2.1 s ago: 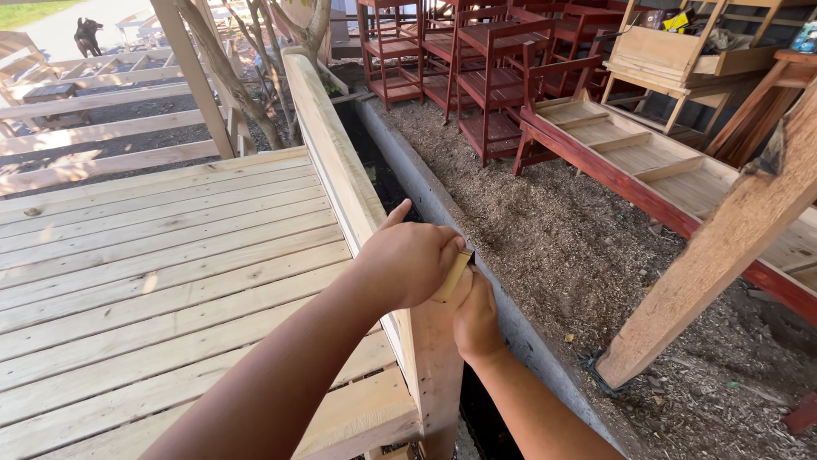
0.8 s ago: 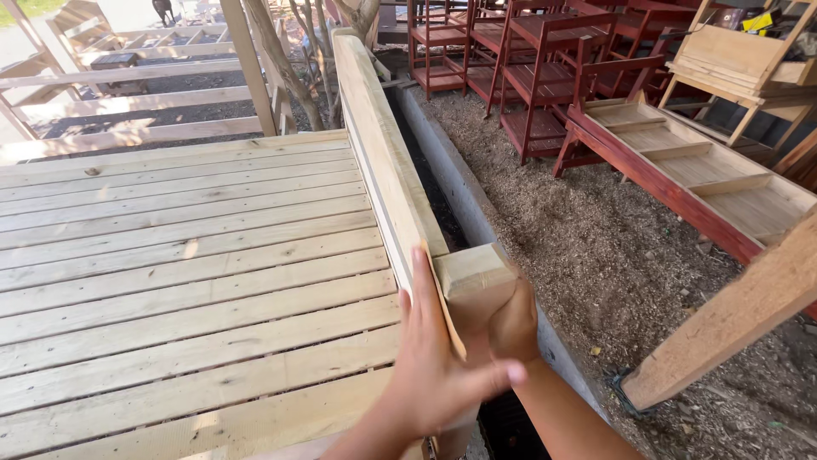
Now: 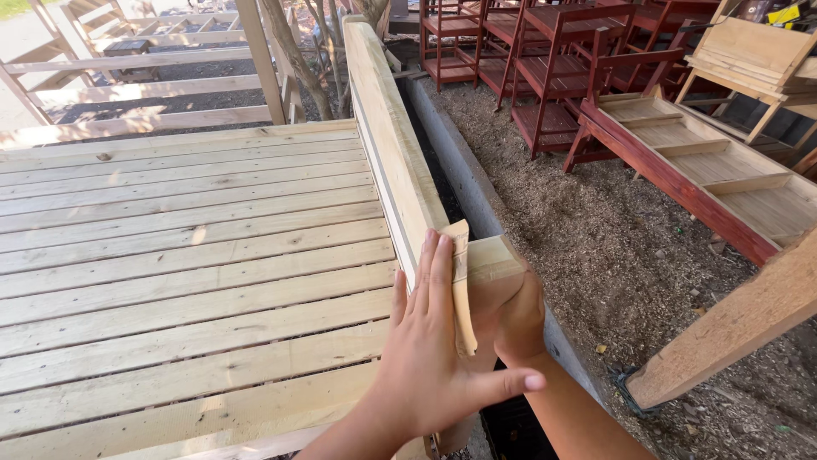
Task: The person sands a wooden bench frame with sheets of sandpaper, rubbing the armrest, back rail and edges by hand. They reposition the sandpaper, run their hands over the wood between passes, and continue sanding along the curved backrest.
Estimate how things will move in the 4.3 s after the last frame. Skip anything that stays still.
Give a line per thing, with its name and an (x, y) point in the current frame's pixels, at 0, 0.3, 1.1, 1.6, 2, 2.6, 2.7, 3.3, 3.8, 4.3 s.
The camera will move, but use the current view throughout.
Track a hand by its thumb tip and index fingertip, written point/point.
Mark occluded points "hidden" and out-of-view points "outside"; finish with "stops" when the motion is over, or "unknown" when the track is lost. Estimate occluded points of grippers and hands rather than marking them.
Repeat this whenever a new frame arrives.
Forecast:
folded yellow sandpaper sheet: (461, 284) (464, 266) (475, 271) (472, 284) (482, 275) (478, 243) (481, 249) (494, 279) (505, 267) (532, 222)
left hand: (527, 363)/(433, 231) (543, 356)/(437, 219) (518, 353)/(461, 226) (515, 365)/(457, 224) (525, 364)/(474, 227) (532, 307)/(475, 209) (532, 313)/(469, 209) (537, 363)/(504, 221) (468, 305)/(497, 239) (539, 213)/(534, 206)
right hand: (507, 269)/(481, 258) (494, 272)/(490, 255) (504, 264)/(488, 242) (484, 272)/(488, 249) (499, 271)/(487, 251) (525, 257)/(494, 242) (515, 263)/(488, 245) (475, 281)/(485, 258) (521, 267)/(492, 251) (528, 241)/(527, 209)

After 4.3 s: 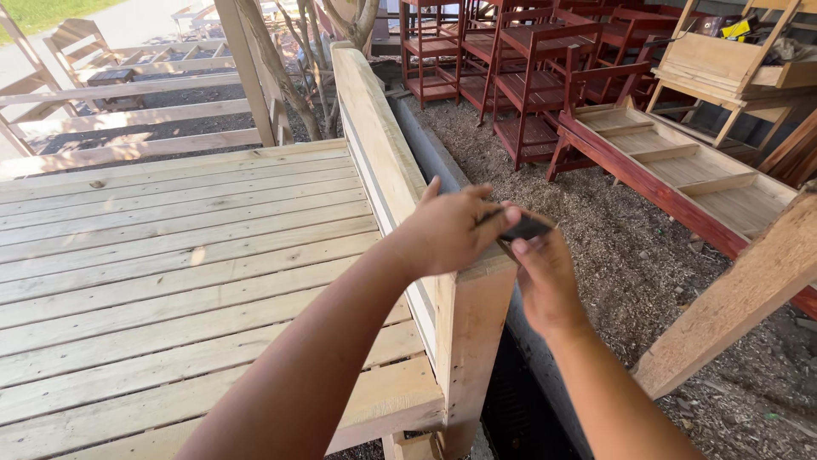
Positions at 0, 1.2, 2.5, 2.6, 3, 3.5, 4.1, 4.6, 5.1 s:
folded yellow sandpaper sheet: (521, 226) (504, 241) (515, 256) (510, 253) (528, 271) (494, 251) (512, 255) (493, 250) (496, 251)
left hand: (526, 216)/(521, 211) (500, 204)/(481, 209) (513, 203)/(500, 204) (514, 203)/(499, 203) (506, 203)/(494, 207) stops
right hand: (518, 244)/(515, 215) (499, 257)/(521, 239) (447, 277)/(524, 238) (445, 277)/(519, 234) (498, 315)/(506, 285) (477, 277)/(515, 241) (486, 277)/(524, 248) (480, 260)/(519, 244) (480, 260)/(518, 252)

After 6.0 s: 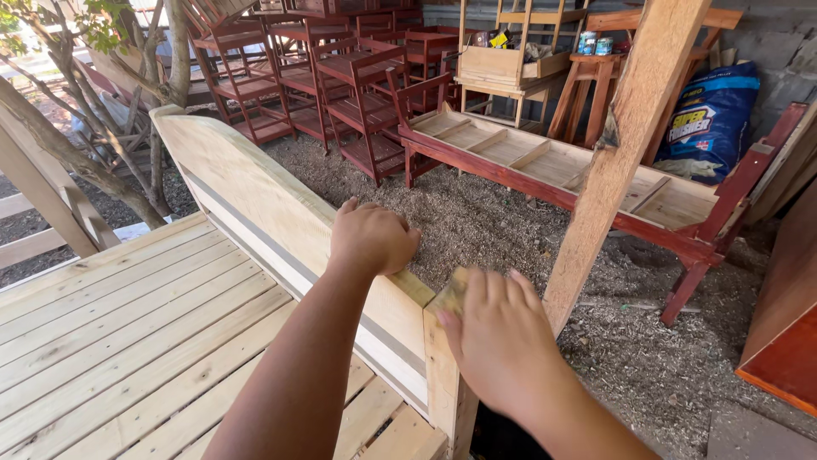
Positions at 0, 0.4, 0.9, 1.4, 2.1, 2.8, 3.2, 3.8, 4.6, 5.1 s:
folded yellow sandpaper sheet: (453, 294) (456, 296) (454, 296) (446, 292) (467, 299) (447, 283) (445, 278) (470, 299) (457, 286) (468, 295)
left hand: (420, 228)/(405, 236) (418, 227)/(404, 234) (421, 226)/(405, 233) (420, 229)/(403, 234) (422, 224)/(407, 233) (424, 222)/(408, 229) (423, 221)/(407, 231) (426, 218)/(410, 230) (426, 215)/(409, 227) (431, 213)/(410, 226)
right hand: (441, 308)/(466, 273) (438, 306)/(474, 276) (438, 308)/(468, 275) (430, 309)/(460, 266) (439, 322)/(481, 271) (421, 320)/(464, 277) (421, 314)/(461, 275) (430, 328)/(472, 279) stops

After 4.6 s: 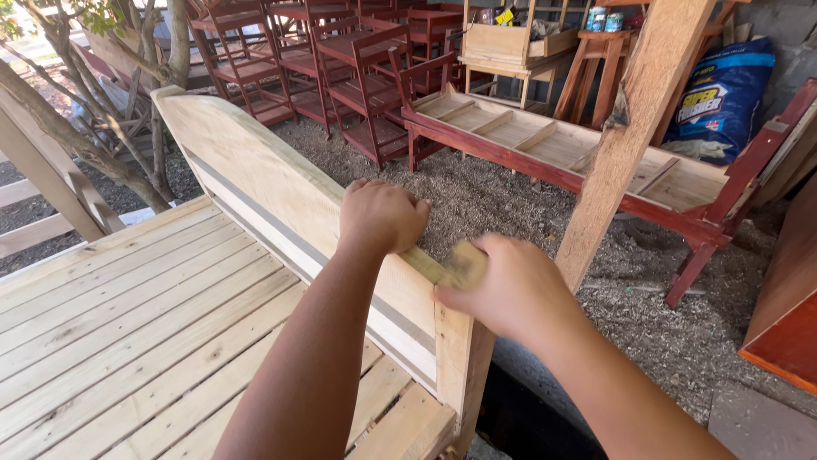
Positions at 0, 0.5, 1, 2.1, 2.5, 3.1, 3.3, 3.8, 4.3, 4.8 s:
folded yellow sandpaper sheet: (465, 266) (477, 274) (487, 279) (461, 256) (469, 245) (472, 273) (475, 247) (467, 274) (445, 268) (463, 240)
right hand: (440, 306)/(477, 260) (439, 305)/(480, 262) (452, 306)/(499, 259) (438, 285)/(476, 251) (452, 266)/(483, 222) (472, 269)/(469, 220) (477, 268)/(471, 225) (462, 269)/(449, 229) (451, 266)/(458, 235) (460, 263)/(463, 222)

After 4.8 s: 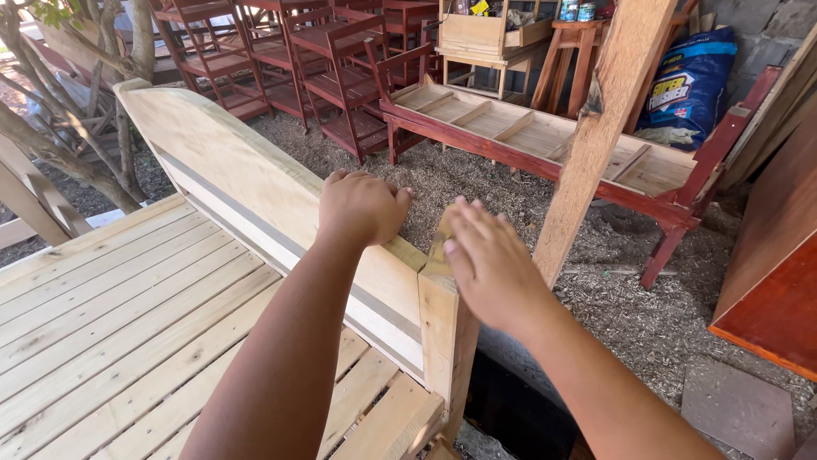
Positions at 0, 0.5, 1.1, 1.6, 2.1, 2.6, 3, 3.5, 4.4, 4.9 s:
folded yellow sandpaper sheet: (446, 230) (450, 231) (460, 262) (430, 257) (403, 253) (369, 251) (342, 250) (331, 257) (252, 170) (347, 267)
left hand: (416, 181)/(398, 197) (418, 181)/(393, 199) (424, 181)/(398, 199) (465, 234)/(467, 185) (398, 229)/(400, 205) (283, 132)/(243, 85) (357, 250)/(312, 208) (325, 241)/(248, 223) (245, 142)/(176, 115) (339, 250)/(269, 219)
right hand: (443, 252)/(445, 211) (451, 249)/(451, 203) (456, 277)/(456, 228) (458, 295)/(479, 205) (501, 230)/(491, 202) (438, 224)/(405, 224) (378, 216)/(342, 222) (363, 230)/(341, 243) (373, 220)/(349, 219) (362, 236)/(329, 235)

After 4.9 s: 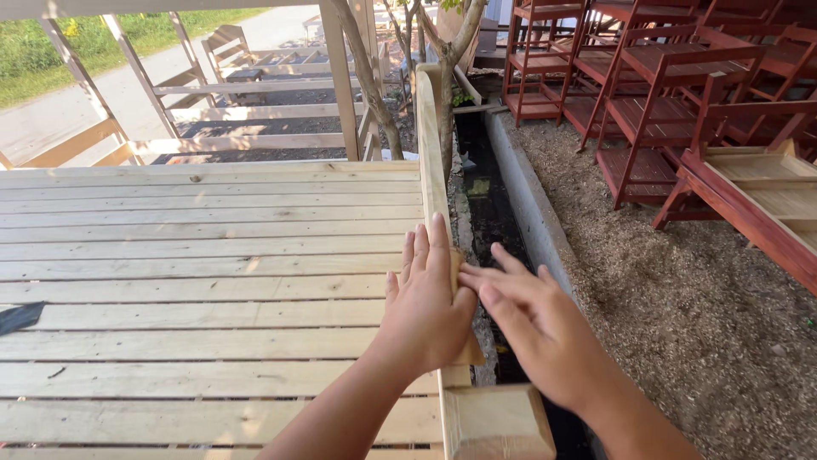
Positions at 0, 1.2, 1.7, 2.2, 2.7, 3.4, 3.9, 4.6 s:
folded yellow sandpaper sheet: (465, 307) (455, 214) (475, 314) (459, 214) (461, 231) (464, 255) (461, 245) (462, 268)
left hand: (467, 286)/(428, 220) (467, 226)/(431, 164) (475, 279)/(436, 206) (473, 234)/(446, 166) (478, 269)/(439, 188) (483, 244)/(422, 186) (485, 244)/(420, 182) (482, 252)/(420, 187)
right hand: (482, 290)/(460, 267) (451, 264)/(463, 226) (492, 310)/(470, 269) (493, 242)/(480, 223) (486, 294)/(468, 249) (458, 283)/(482, 196) (468, 273)/(517, 209) (461, 288)/(523, 208)

